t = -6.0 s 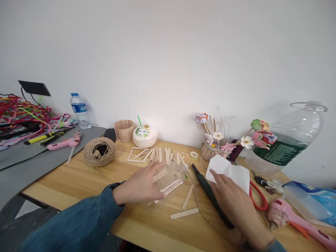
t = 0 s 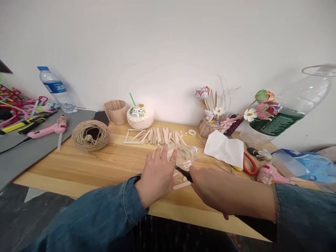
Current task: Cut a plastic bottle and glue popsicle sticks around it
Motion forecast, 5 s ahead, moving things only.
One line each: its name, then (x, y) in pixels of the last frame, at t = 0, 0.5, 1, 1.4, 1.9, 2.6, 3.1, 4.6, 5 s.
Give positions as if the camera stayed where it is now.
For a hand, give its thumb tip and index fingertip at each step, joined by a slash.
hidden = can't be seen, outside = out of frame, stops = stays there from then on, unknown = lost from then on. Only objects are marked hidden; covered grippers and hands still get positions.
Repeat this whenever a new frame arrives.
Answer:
small clear plastic bottle: (180, 158) (181, 158) (181, 162) (173, 156) (173, 147) (173, 148) (174, 151) (176, 149) (175, 147)
black utility knife: hidden (211, 204) (211, 199) (212, 195) (212, 161) (204, 163) (216, 172) (226, 197) (223, 194)
left hand: (174, 177)/(175, 150) (173, 176)/(175, 150) (174, 178)/(175, 150) (174, 172)/(171, 146) (171, 166)/(172, 139) (164, 163)/(175, 138) (164, 163)/(174, 138) (166, 162)/(170, 137) (168, 163)/(170, 136)

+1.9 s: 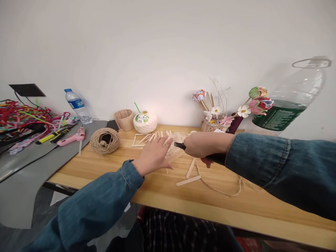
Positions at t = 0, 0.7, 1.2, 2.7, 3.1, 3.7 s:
black utility knife: (206, 155) (199, 158) (208, 164) (222, 187) (219, 185) (215, 183)
right hand: (193, 155)/(195, 164) (191, 160)/(193, 169) (197, 164)/(200, 176) (195, 164)/(200, 170) unknown

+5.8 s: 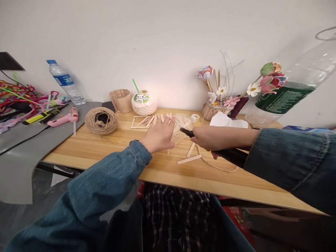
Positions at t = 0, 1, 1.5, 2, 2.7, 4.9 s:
small clear plastic bottle: (179, 127) (180, 128) (181, 127) (173, 123) (177, 135) (175, 133)
black utility knife: (218, 150) (212, 159) (208, 156) (207, 154) (221, 153) hidden
left hand: (172, 142)/(175, 117) (171, 141)/(172, 117) (172, 141)/(174, 116) (169, 132)/(165, 111) (175, 151)/(171, 123) (175, 147)/(164, 125)
right hand: (194, 141)/(198, 148) (192, 150)/(194, 149) (188, 157)/(190, 152) (191, 145)/(193, 142) (197, 147)/(208, 158) unknown

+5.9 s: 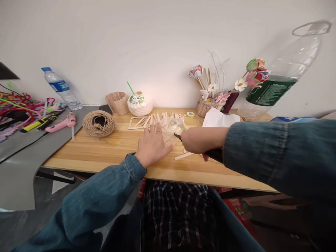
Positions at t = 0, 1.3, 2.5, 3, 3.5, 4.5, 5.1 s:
black utility knife: (205, 150) (211, 159) (203, 151) (209, 161) (206, 162) (199, 167) (207, 162)
right hand: (184, 152)/(189, 154) (188, 143)/(191, 149) (186, 148)/(189, 151) (189, 154)/(191, 154) unknown

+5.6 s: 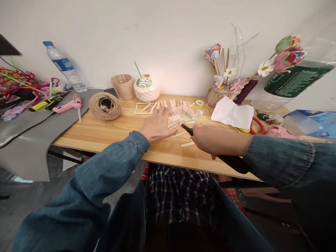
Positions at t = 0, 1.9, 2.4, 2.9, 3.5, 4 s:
small clear plastic bottle: (180, 119) (180, 113) (186, 118) (187, 115) (185, 111) (181, 114)
black utility knife: (215, 151) (220, 123) hidden hidden (226, 141) (206, 143)
left hand: (178, 130)/(171, 108) (174, 128)/(172, 110) (180, 131)/(178, 116) (179, 129)/(175, 115) (177, 125)/(170, 110) (176, 125)/(170, 107)
right hand: (201, 146)/(196, 143) (193, 123)/(213, 129) unknown

